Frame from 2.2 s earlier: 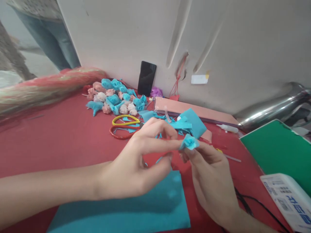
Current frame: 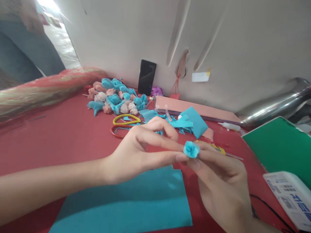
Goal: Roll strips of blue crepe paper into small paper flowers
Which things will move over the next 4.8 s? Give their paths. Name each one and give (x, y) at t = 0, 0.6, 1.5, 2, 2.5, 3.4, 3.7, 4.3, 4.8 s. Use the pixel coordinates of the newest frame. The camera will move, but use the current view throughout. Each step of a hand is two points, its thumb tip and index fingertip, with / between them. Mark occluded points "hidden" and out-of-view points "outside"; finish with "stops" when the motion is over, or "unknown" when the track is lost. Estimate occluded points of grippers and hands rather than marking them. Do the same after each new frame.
blue crepe paper flower: (191, 150) (191, 154) (188, 154) (187, 154) (190, 154) (199, 164) (194, 172) (207, 167) (200, 161)
left hand: (185, 156)/(195, 162) (173, 144)/(182, 150) (185, 156)/(178, 155) (171, 148)/(180, 171) (175, 144)/(163, 148) (183, 147)/(178, 167) (184, 162)/(179, 178) (192, 162)/(184, 183) (192, 161)/(184, 172)
right hand: (183, 157)/(189, 156) (189, 163)/(193, 168) (179, 162)/(183, 170) (178, 163)/(184, 179) (190, 164)/(188, 166) (181, 159)/(183, 163) (180, 162)/(181, 160) (183, 160)/(180, 179) (182, 169)/(186, 194)

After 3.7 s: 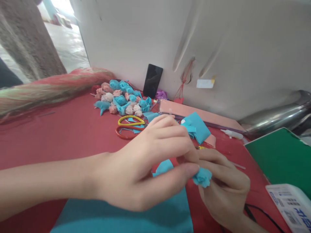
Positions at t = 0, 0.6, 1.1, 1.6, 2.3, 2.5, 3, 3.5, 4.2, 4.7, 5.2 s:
blue crepe paper flower: (203, 177) (216, 173) (209, 167) (207, 162) (205, 163) (203, 165) (195, 168) (181, 168) (171, 167) (173, 162) (171, 160)
left hand: (194, 166)/(190, 182) (201, 167)/(194, 187) (201, 166)/(194, 176) (207, 164)/(200, 178) (194, 172)/(194, 168) (188, 169)/(194, 172) (196, 173)/(191, 172) (184, 173)/(189, 176) (169, 178)/(181, 178) (166, 169)/(177, 169) (168, 166)/(176, 168)
right hand: (186, 167)/(190, 165) (191, 164)/(187, 183) (191, 174)/(194, 198) (192, 169)/(188, 177) (197, 169)/(196, 178) (196, 169)/(191, 181) (188, 169)/(191, 190) (191, 171)/(187, 179) (189, 168)/(174, 175) (185, 167)/(177, 174) (186, 163)/(176, 171)

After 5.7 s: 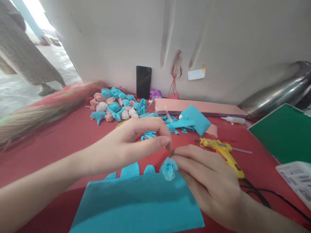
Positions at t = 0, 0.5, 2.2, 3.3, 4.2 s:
blue crepe paper flower: (169, 168) (182, 175) (174, 186) (172, 196) (177, 203)
left hand: (169, 138)/(168, 155) (178, 156)/(169, 170) (167, 167)/(189, 180) (156, 176)/(163, 189) (160, 171)/(168, 187)

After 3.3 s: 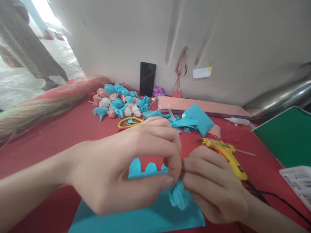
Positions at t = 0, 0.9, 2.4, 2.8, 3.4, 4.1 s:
blue crepe paper flower: (178, 195) (183, 202) (182, 203) (181, 207) (177, 203) (174, 204)
left hand: (161, 173)/(169, 187) (165, 169)/(174, 185) (184, 185)/(176, 193) (186, 190)/(182, 197) (182, 182)/(180, 187) (186, 177)/(180, 200)

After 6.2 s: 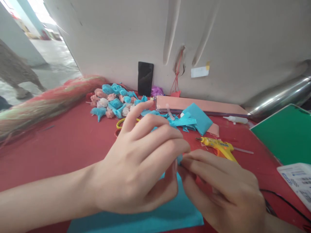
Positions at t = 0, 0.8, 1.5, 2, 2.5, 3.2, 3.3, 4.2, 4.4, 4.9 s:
blue crepe paper flower: (179, 161) (180, 163) (174, 160) (175, 170) (176, 179) (177, 180) (177, 180) (191, 182) (189, 181) (184, 175)
left hand: (171, 159)/(183, 156) (167, 162)/(187, 160) (168, 163)/(190, 158) (177, 151)/(172, 166) (183, 164)/(176, 173) (183, 166)/(178, 181) (184, 167)/(179, 181) (187, 190)/(193, 179) (185, 186)/(186, 174) (187, 187)/(183, 177)
right hand: (187, 161)/(177, 176) (191, 162)/(178, 172) (188, 164)/(176, 169) (190, 166)/(173, 167) (190, 169)/(173, 170) (190, 169)/(175, 177) (187, 167)/(175, 177) (194, 162)/(176, 173) (194, 166)/(174, 173) (193, 165)/(175, 174)

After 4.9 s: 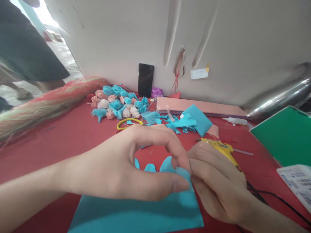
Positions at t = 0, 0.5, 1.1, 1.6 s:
blue crepe paper flower: (184, 176) (183, 174) (191, 166) (197, 152)
left hand: (186, 188)/(182, 178) (183, 180)/(180, 175) (187, 158)/(189, 165) (185, 154)/(189, 158)
right hand: (192, 167)/(175, 175) (189, 167)/(175, 174) (197, 165)/(176, 163) (190, 151)/(175, 158)

